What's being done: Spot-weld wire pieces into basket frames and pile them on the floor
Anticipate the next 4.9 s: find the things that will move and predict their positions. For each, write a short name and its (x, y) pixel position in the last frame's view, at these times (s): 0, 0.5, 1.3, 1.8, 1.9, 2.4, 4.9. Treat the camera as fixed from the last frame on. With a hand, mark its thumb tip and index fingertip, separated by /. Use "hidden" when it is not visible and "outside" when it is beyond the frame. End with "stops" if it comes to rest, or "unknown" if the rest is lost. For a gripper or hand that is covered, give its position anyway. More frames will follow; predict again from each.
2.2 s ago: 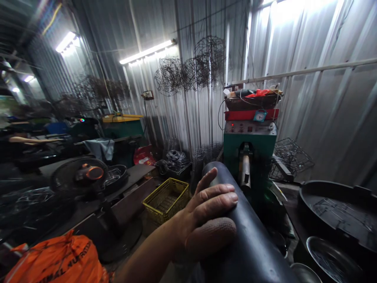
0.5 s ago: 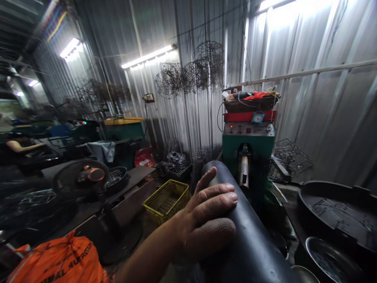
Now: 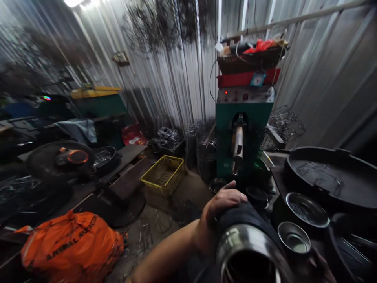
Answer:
black steel thermos flask: (244, 240) (231, 224) (242, 228) (244, 228) (241, 225) (244, 233) hidden
black thermos lid: (294, 240) (298, 228) (259, 220) (259, 221) (259, 217) (260, 225) hidden
left hand: (244, 242)/(236, 203) (240, 250)/(229, 205) (248, 257)/(246, 212) (249, 256)/(246, 214) (247, 254)/(245, 212) (246, 265)/(249, 221) unknown
right hand: (296, 250)/(292, 225) (306, 239)/(289, 206) (269, 230)/(247, 212) (263, 238)/(246, 202) (263, 236)/(248, 200) (270, 240)/(248, 214) unknown

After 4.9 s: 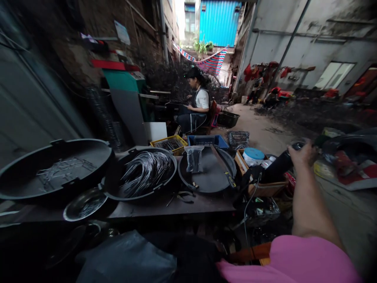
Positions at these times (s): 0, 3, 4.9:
right hand: (288, 144)/(305, 140) (61, 279)/(38, 276) outside

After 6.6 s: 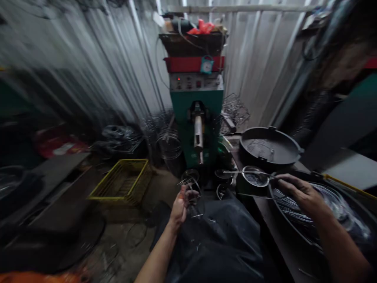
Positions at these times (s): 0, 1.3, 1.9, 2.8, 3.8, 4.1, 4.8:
round wire basket frame: (191, 198) (196, 216) (196, 189) (199, 175) (199, 174) (200, 174) (201, 178)
curved wire piece: (250, 173) (203, 208) (209, 176) (204, 165) stops
left hand: (183, 186)/(192, 184) (197, 214)/(191, 197) (194, 192)/(189, 176) (197, 175)/(191, 165) (197, 172)/(192, 162) (197, 172)/(192, 162) (194, 167)/(194, 164)
right hand: (278, 181)/(272, 179) (211, 206)/(211, 208) (218, 175)/(216, 175) (212, 164)/(210, 165) (211, 161)/(210, 163) (211, 162)/(210, 163) (209, 172)/(207, 171)

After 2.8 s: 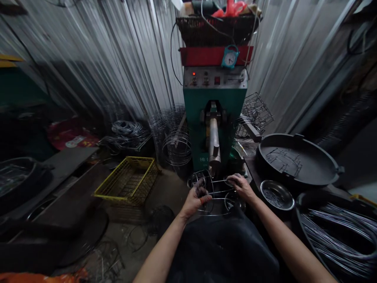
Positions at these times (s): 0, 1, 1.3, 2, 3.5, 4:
curved wire piece: (220, 181) (220, 177) (220, 176) (221, 178) (221, 171) (220, 171)
left hand: (211, 195)/(203, 178) (211, 190)/(204, 175) (211, 190)/(204, 174) (208, 184)/(207, 177) (207, 176)/(206, 173) (207, 174)/(207, 174)
right hand: (229, 180)/(226, 181) (228, 176)/(226, 177) (228, 177)/(226, 178) (226, 191)/(223, 189) (229, 178)/(227, 178) (228, 178)/(226, 178)

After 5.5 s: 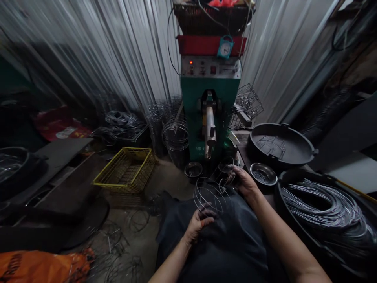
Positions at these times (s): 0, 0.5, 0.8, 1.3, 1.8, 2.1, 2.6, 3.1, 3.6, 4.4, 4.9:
round wire basket frame: (212, 195) (210, 197) (213, 193) (212, 178) (209, 167) (209, 164) stops
left hand: (213, 219)/(210, 203) (211, 206)/(208, 198) (212, 199)/(209, 196) (213, 185)/(210, 186) (211, 168)/(208, 171) (211, 165)/(207, 168) (211, 163)/(208, 165) (211, 163)/(208, 165) (212, 163)/(209, 166) (211, 162)/(208, 165) (209, 163)/(207, 162)
right hand: (233, 167)/(230, 167) (221, 179)/(219, 180) (223, 174)/(223, 175) (220, 166)/(222, 168) (216, 153)/(218, 155) (214, 151)/(217, 153) (214, 150)/(216, 151) (214, 150)/(217, 151) (214, 150)/(217, 151) (214, 151)/(216, 152) (220, 149)/(220, 150)

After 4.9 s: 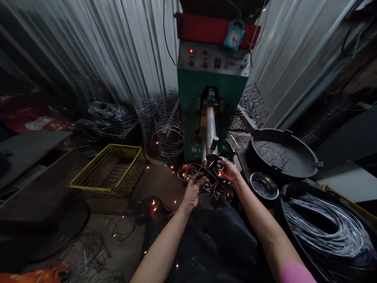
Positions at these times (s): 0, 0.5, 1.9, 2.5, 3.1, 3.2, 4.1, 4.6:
round wire basket frame: (209, 177) (208, 177) (204, 177) (205, 176) (205, 176) (205, 177) (214, 237) (207, 241)
left hand: (206, 177)/(204, 174) (208, 178)/(204, 176) (202, 174)/(199, 174) (201, 172)/(198, 171) (201, 171)/(199, 171) (200, 175)/(198, 173) (172, 215)/(173, 205) (201, 193)/(201, 183)
right hand: (220, 158)/(219, 158) (222, 159)/(220, 157) (213, 158)/(215, 159) (212, 156)/(212, 156) (212, 156)/(213, 156) (214, 158)/(213, 157) (220, 199)/(228, 201) (219, 187)/(214, 182)

